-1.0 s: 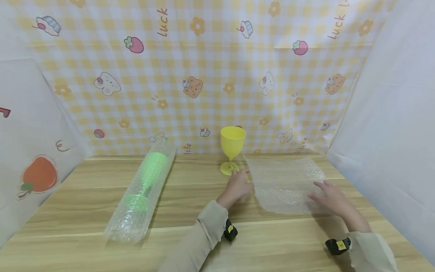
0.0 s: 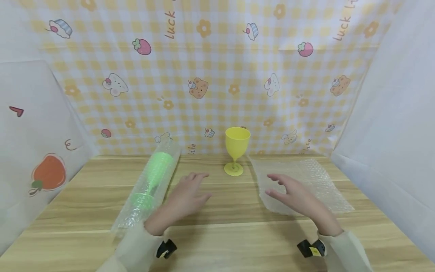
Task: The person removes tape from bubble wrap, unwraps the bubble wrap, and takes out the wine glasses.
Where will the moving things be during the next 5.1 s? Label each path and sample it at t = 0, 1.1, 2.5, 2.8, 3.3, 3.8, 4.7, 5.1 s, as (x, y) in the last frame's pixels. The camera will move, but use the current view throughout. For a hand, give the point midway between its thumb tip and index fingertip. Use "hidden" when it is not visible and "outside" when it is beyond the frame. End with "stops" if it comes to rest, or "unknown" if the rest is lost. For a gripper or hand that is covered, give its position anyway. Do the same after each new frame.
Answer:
clear bubble wrap sheet: (149, 188) (151, 188) (185, 211) (197, 216) (205, 220) stops
green plastic wine glass: (154, 178) (155, 178) (184, 198) (195, 207) (203, 216) stops
left hand: (207, 184) (146, 179) (172, 203) (183, 213) (191, 225) (194, 225) stops
right hand: (266, 184) (258, 187) (234, 202) (222, 206) (204, 197) stops

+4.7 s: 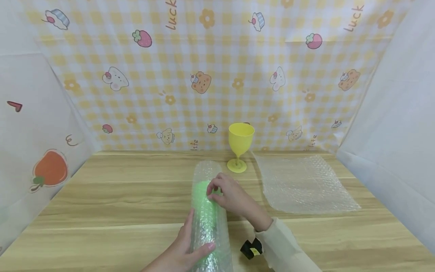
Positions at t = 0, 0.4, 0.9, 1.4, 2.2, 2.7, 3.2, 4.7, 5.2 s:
right hand: (206, 197) (206, 197) (206, 197) (206, 196) (204, 196) (209, 195) (208, 187) (219, 195) (226, 190)

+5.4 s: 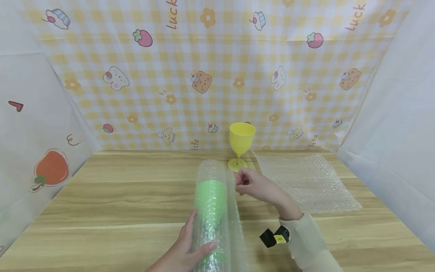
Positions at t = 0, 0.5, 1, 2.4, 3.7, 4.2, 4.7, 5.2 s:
green plastic wine glass: (211, 215) (211, 215) (211, 215) (210, 216) (211, 217) (200, 219) stops
left hand: (201, 225) (201, 225) (201, 225) (200, 226) (227, 232) (205, 227) (208, 227) (191, 224)
right hand: (236, 189) (254, 196) (251, 204) (235, 230) stops

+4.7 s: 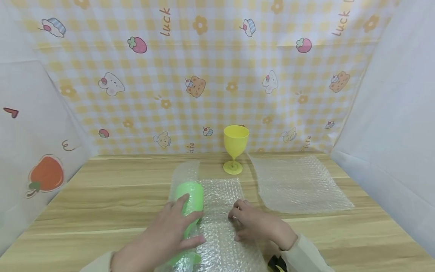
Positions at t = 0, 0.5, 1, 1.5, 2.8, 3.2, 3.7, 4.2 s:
clear bubble wrap sheet: (204, 223) (202, 223) (194, 224) (187, 224) stops
left hand: (202, 227) (186, 226) (153, 224) (131, 236) (130, 242) (134, 247) (155, 234) (168, 228)

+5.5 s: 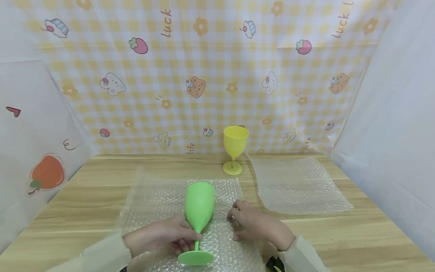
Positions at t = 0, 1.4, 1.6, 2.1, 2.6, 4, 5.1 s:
green plastic wine glass: (199, 217) (192, 185) (193, 181) (191, 157) (195, 148) (203, 149) (201, 149)
left hand: (196, 246) (194, 206) (193, 202) (190, 172) (194, 160) (199, 163) (172, 193)

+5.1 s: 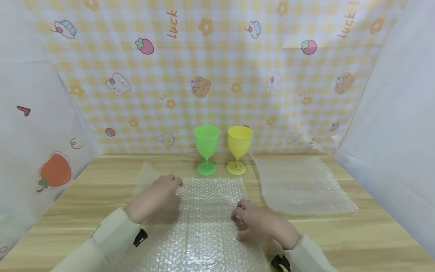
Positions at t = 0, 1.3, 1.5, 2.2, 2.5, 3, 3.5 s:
clear bubble wrap sheet: (189, 223) (189, 223) (189, 223) (189, 223) (206, 213) (246, 207) (310, 205)
left hand: (177, 193) (126, 221) (123, 224) (122, 224) (137, 217) (171, 208) (253, 203)
right hand: (232, 229) (243, 207) (246, 202) (251, 222) (265, 203) (308, 189) (367, 187)

